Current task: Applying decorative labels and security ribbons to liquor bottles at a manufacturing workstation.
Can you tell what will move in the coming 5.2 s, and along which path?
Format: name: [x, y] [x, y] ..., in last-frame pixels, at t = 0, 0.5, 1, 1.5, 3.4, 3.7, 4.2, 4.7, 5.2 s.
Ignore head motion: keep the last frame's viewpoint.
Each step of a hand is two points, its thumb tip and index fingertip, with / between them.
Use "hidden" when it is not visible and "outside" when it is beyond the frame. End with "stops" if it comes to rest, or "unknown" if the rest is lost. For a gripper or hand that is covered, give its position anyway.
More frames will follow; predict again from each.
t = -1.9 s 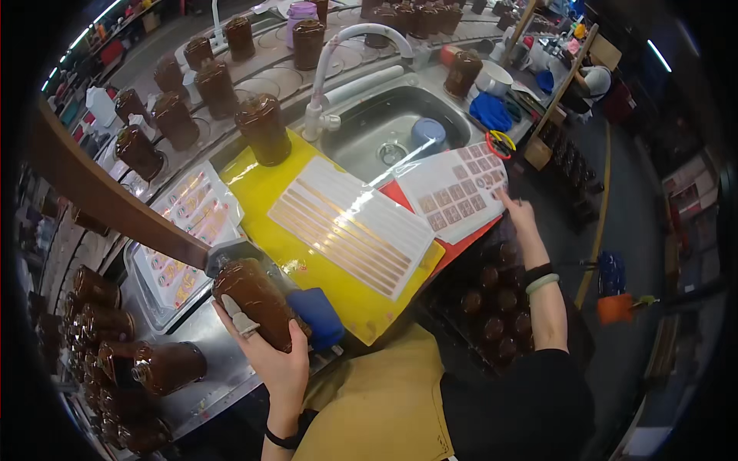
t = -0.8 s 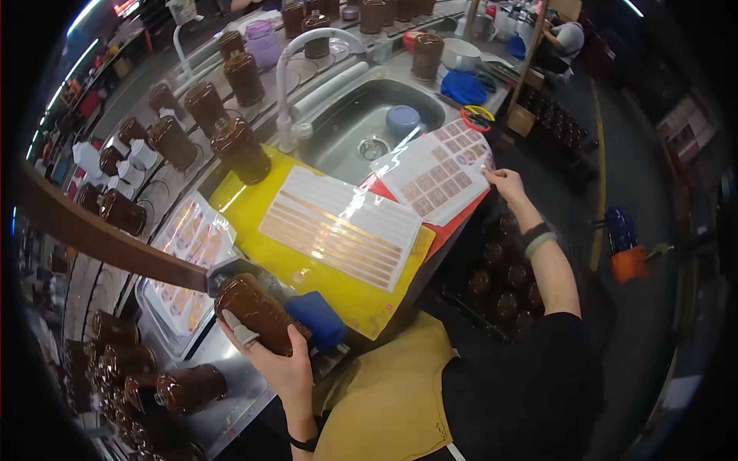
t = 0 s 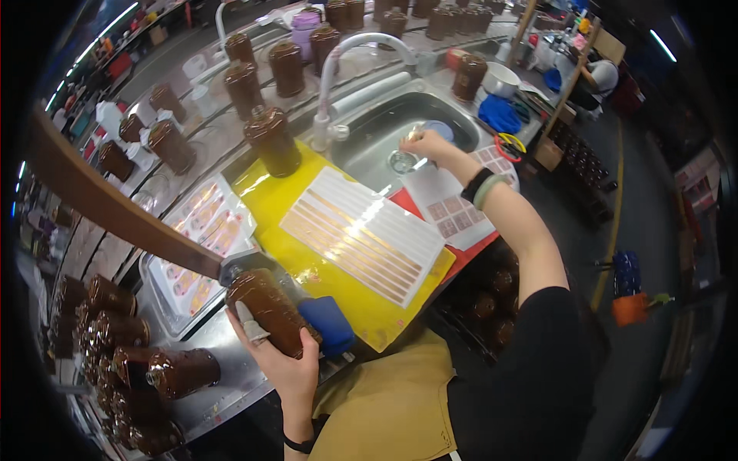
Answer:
gold Chinese-character label: hidden hidden hidden [280, 262] [271, 312] stops
black and green squeegee: hidden hidden [363, 146] [318, 254] [276, 266] [278, 266] [311, 294] stops
left hand: [299, 334]/[236, 307] [310, 337]/[249, 305] [326, 328]/[250, 299] [308, 340]/[239, 315] unknown
right hand: [398, 146]/[406, 152] [386, 163]/[384, 159] [343, 160]/[343, 154] [299, 272]/[278, 250] [248, 290]/[252, 269] [249, 290]/[253, 267] [280, 314]/[278, 265] [282, 317]/[279, 263] [280, 322]/[280, 264]

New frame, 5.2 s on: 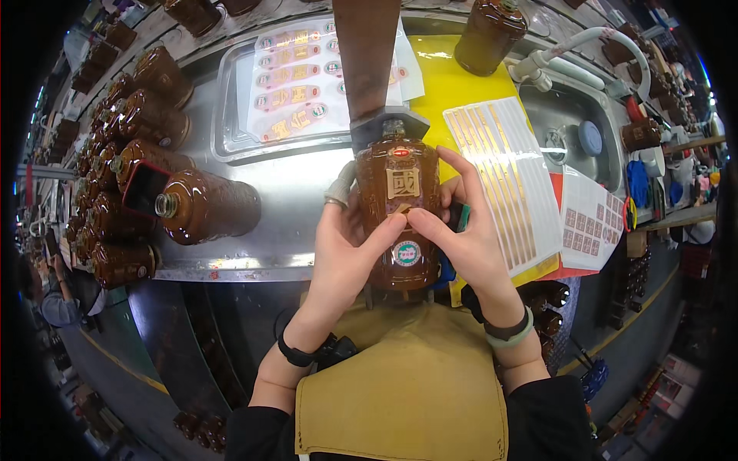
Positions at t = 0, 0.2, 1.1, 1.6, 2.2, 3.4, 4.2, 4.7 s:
black and green squeegee: [460, 217] [460, 216] [456, 171] [455, 173] [466, 211] [459, 171] [455, 173] [460, 160]
left hand: [398, 215]/[363, 161] [403, 217]/[364, 161] [409, 224]/[363, 165] [407, 222]/[365, 165] [383, 204]/[363, 164] [391, 178]/[370, 141] [390, 173]/[369, 138] [396, 160]/[377, 135]
right hand: [406, 221]/[438, 156] [406, 217]/[439, 154] [402, 172]/[420, 138] [403, 172]/[419, 144] [414, 211]/[436, 153] [417, 172]/[431, 140] [411, 174]/[424, 144] [417, 158]/[425, 141]

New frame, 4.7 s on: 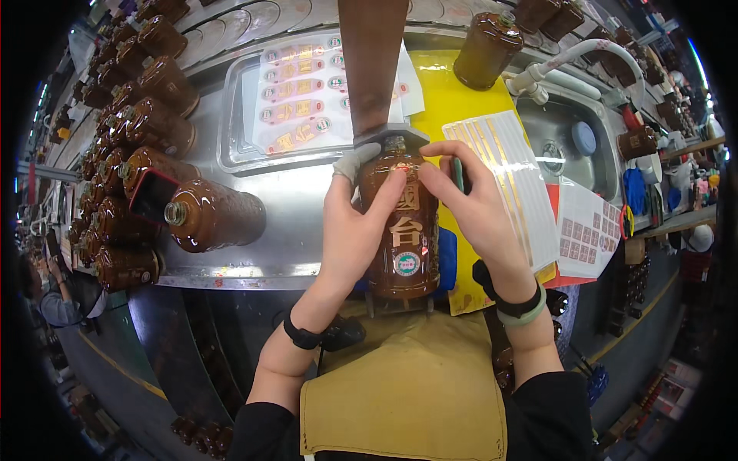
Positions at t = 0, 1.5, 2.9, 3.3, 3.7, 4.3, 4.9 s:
gold Chinese-character label: [406, 214] [404, 217] [404, 205] [402, 233] [402, 233] [399, 218] [398, 217]
black and green squeegee: [458, 174] [447, 171] [458, 195] [405, 187] [391, 222] [488, 178] [475, 210]
left hand: [397, 175]/[379, 150] [387, 161]/[382, 143] [399, 242]/[407, 201] [359, 208]/[362, 178] [301, 209]/[331, 177] [414, 300]/[411, 236] [411, 296]/[402, 242]
right hand: [417, 173]/[425, 156] [408, 163]/[416, 158] [469, 166]/[445, 145] [421, 233]/[402, 219] [409, 250]/[393, 245] [486, 183]/[503, 165] [480, 209]/[490, 189]

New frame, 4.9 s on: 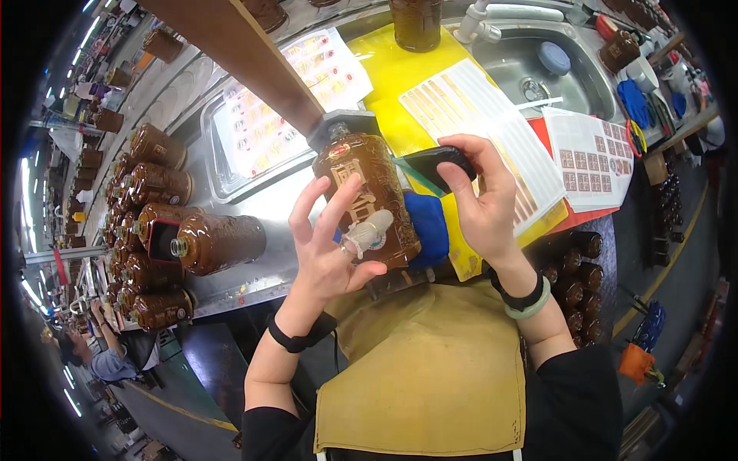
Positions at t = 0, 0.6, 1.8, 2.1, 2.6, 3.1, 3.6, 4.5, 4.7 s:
black and green squeegee: [436, 167] [431, 171] [422, 156] [431, 155] [414, 163] [416, 161] [352, 202] [419, 45] [514, 46]
left hand: [394, 269]/[377, 220] [400, 259]/[359, 220] [385, 238]/[378, 189] [348, 217]/[339, 191] [330, 165]/[330, 139] [355, 169]/[342, 139] [294, 186]/[318, 156] [339, 201]/[333, 154] [351, 183]/[347, 151]
right hand: [440, 164]/[445, 141] [435, 170]/[438, 148] [431, 150]/[430, 127] [439, 148]/[437, 127] [406, 153]/[402, 129] [375, 173]/[392, 143] [381, 233]/[351, 230] [428, 37]/[415, 9] [484, 40]/[491, 34]

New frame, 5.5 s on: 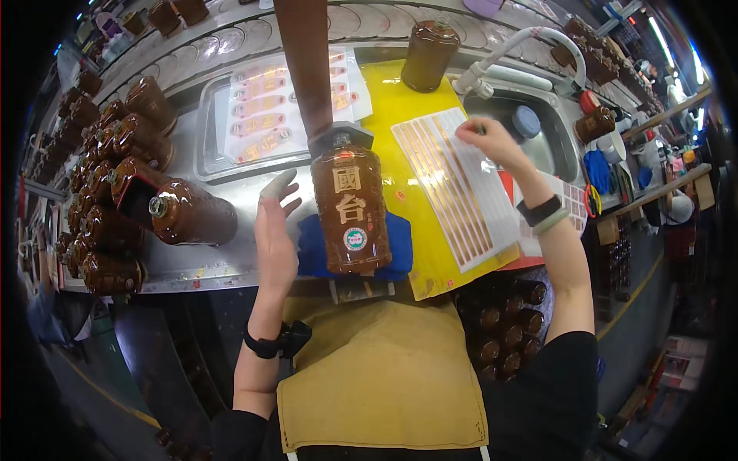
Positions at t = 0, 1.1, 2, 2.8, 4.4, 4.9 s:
black and green squeegee: [481, 130] [445, 264] [431, 261] [434, 264] [431, 264] [440, 253]
thin gold ribbon strip: hidden [387, 270] [366, 269] stops
left hand: [266, 196]/[290, 174] [370, 266]/[373, 227] [334, 271]/[327, 251] [335, 271]/[327, 248] stops
right hand: [458, 134]/[460, 133] [405, 266]/[401, 262] [396, 261]/[406, 257] [396, 263]/[406, 261] [394, 264]/[404, 260] [446, 246]/[442, 220]

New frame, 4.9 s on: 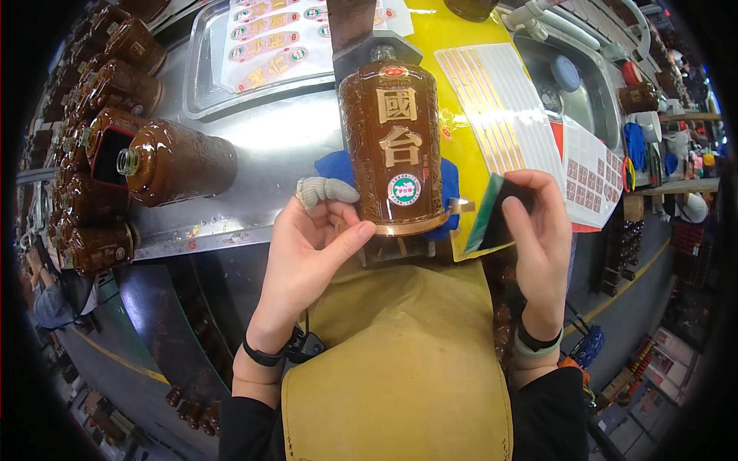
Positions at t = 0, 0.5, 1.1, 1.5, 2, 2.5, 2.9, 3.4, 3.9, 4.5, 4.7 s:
black and green squeegee: [497, 213] [480, 225] [471, 230] [462, 237] [447, 256] [399, 262] [464, 234] [468, 230] [477, 229] [494, 233] [501, 239]
thin gold ribbon strip: [409, 228] [411, 224] [406, 225] [411, 224] [408, 223] [381, 220] [414, 224] [420, 220] [415, 220] stops
left hand: [368, 226]/[350, 193] [372, 224]/[356, 191] [357, 220]/[351, 193] [359, 218]/[353, 192] [385, 220]/[359, 155] [384, 220]/[347, 156] [391, 231]/[359, 181] [374, 223]/[378, 206] [376, 219]/[358, 197] [369, 216]/[357, 195] [369, 217]/[360, 204]
right hand: [505, 206]/[502, 172] [477, 210]/[480, 196] [486, 200]/[473, 202] [471, 203]/[467, 191] [456, 223]/[453, 212] [409, 227]/[408, 218] [480, 199]/[475, 196] [485, 198]/[480, 195] [497, 195]/[489, 194] [517, 198]/[507, 198] [528, 203]/[516, 200]

